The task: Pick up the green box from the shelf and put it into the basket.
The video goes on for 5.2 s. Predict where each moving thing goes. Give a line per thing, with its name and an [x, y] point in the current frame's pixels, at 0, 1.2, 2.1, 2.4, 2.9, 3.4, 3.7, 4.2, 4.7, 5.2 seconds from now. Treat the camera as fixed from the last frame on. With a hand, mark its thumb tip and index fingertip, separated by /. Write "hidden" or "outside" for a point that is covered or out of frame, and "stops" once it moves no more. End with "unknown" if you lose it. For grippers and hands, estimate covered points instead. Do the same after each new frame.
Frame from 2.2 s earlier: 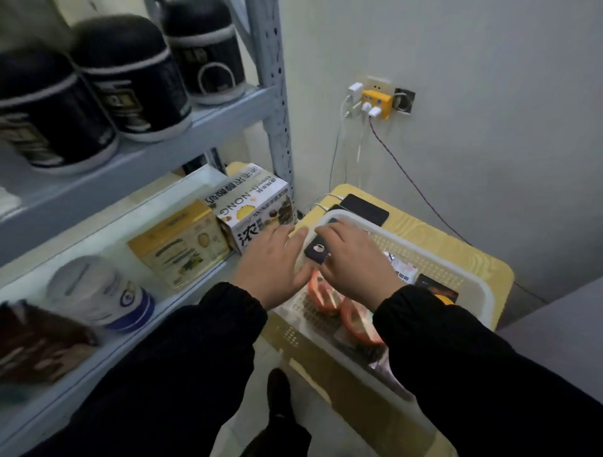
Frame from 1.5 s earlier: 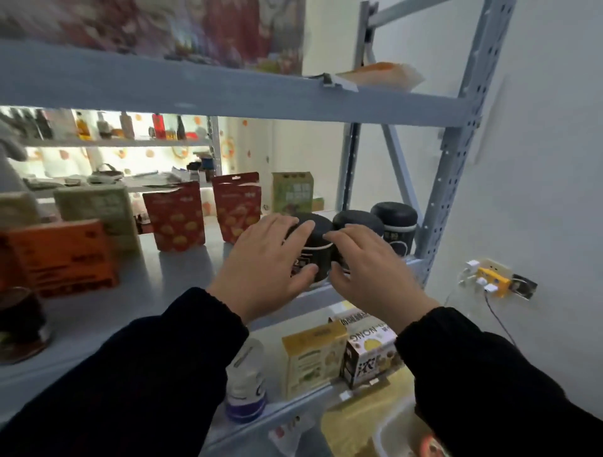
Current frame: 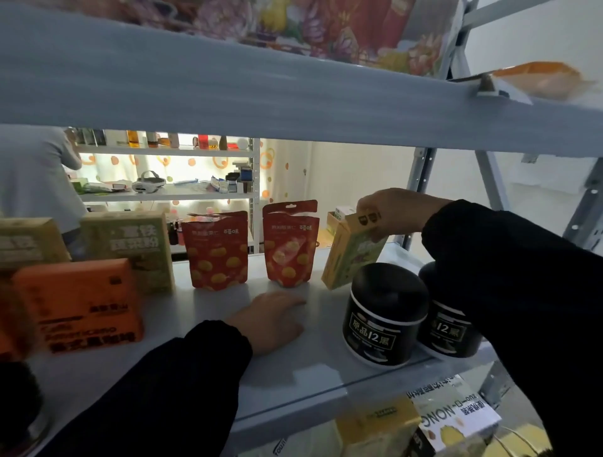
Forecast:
green vegetable powder box: [353, 250] [228, 284] [222, 286] [223, 296] [222, 298] [220, 303] [216, 318] outside outside outside
left hand: [302, 324]/[303, 295] [217, 281]/[215, 277] [213, 280]/[221, 280] [223, 283]/[224, 271] [257, 324]/[224, 257] [241, 312]/[223, 269] [235, 319]/[231, 281] [260, 453]/[270, 418] outside outside
right hand: [375, 238]/[367, 222] [274, 267]/[266, 268] [265, 275]/[257, 284] [248, 296]/[246, 284] [246, 296]/[249, 270] [257, 288]/[250, 279] [242, 296]/[243, 280] outside/[360, 402] outside outside

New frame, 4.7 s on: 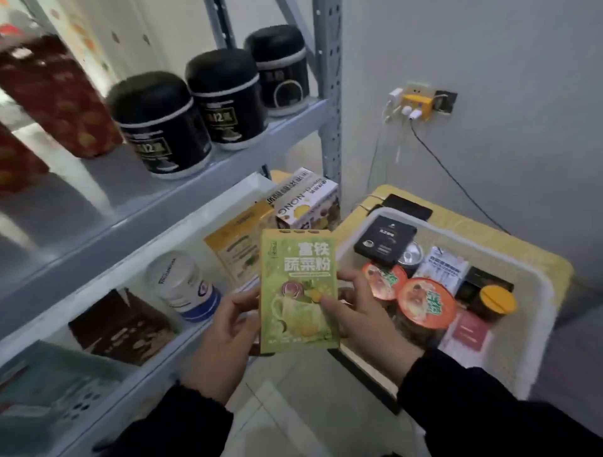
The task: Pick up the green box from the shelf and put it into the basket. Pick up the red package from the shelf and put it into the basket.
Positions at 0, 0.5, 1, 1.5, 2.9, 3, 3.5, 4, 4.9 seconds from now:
green vegetable powder box: [299, 290] [416, 302] [455, 285] [450, 258] stops
left hand: [258, 310]/[262, 297] [387, 317]/[391, 294] [430, 256]/[418, 219] [421, 253]/[419, 238] [392, 261]/[373, 233] [366, 263]/[345, 232] [135, 276]/[103, 238] [38, 259]/[39, 235] [50, 221]/[49, 196]
right hand: [320, 296]/[328, 274] [444, 317]/[449, 293] [497, 300]/[489, 265] [492, 245]/[495, 247] [417, 256]/[413, 235] [391, 249]/[385, 230] [173, 258]/[165, 233] [70, 235]/[79, 225] [57, 127]/[115, 118]

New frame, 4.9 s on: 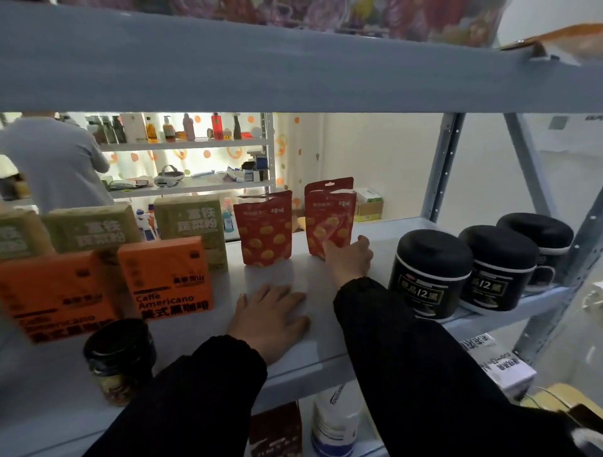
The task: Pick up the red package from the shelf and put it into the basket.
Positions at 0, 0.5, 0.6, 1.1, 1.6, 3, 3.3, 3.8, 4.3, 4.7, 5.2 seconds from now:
red snack pouch: [330, 217] [330, 217] [336, 217] [333, 245] [303, 246] [469, 431] outside outside outside outside outside
left hand: [307, 313]/[305, 287] [304, 312]/[304, 288] [303, 311]/[304, 287] [298, 296]/[284, 264] [312, 301]/[278, 250] [456, 437]/[458, 422] outside outside outside outside/[521, 447] outside
right hand: [327, 236]/[359, 238] [328, 239]/[338, 241] [333, 238]/[339, 241] [329, 255]/[332, 258] [313, 272]/[305, 272] outside/[474, 424] outside outside outside outside outside

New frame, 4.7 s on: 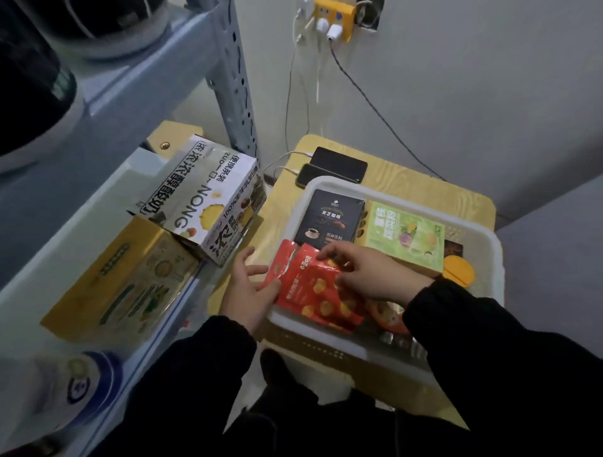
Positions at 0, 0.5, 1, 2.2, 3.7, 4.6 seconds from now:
left hand: [279, 273]/[259, 249] [295, 290]/[304, 263] [305, 300]/[310, 276] outside unknown
right hand: [338, 275]/[318, 255] [323, 297]/[324, 274] [325, 300]/[323, 263] outside unknown

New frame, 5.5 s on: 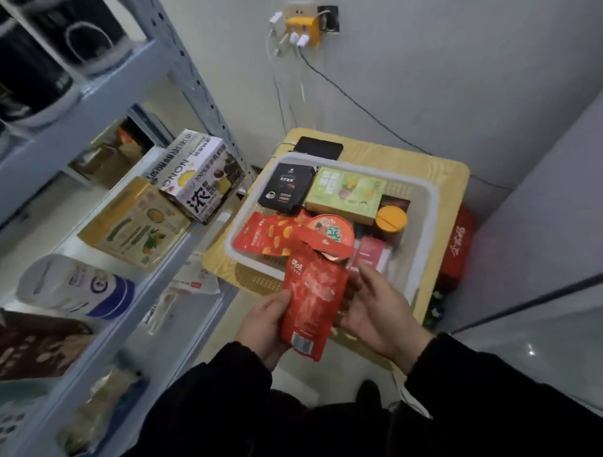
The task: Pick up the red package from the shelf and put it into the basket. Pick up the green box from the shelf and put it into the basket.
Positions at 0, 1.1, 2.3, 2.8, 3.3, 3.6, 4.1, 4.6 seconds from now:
red snack pouch: [316, 294] [372, 245] [400, 239] hidden hidden hidden hidden hidden
left hand: [291, 292]/[300, 294] [358, 267]/[373, 239] [313, 264]/[303, 230] [17, 321]/outside outside outside outside outside
right hand: [350, 264]/[321, 272] [397, 258]/[404, 241] [339, 263]/[333, 235] [58, 294]/[30, 265] outside outside outside outside

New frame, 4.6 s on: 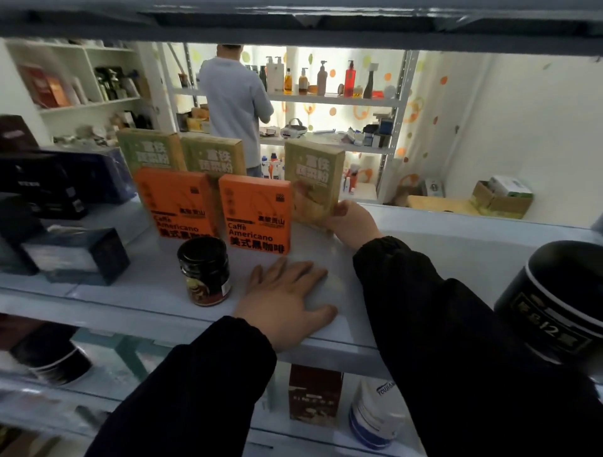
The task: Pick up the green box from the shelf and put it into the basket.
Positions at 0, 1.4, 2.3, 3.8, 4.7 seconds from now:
green vegetable powder box: [314, 182] [370, 213] [363, 225] [372, 216] [319, 192]
left hand: [332, 303]/[325, 263] [332, 226]/[344, 207] [341, 220]/[336, 207] [350, 230]/[334, 171] [213, 165]/[219, 128]
right hand: [316, 216]/[324, 217] [395, 210]/[387, 203] [393, 197]/[362, 210] [373, 227]/[427, 168] [311, 200]/[337, 157]

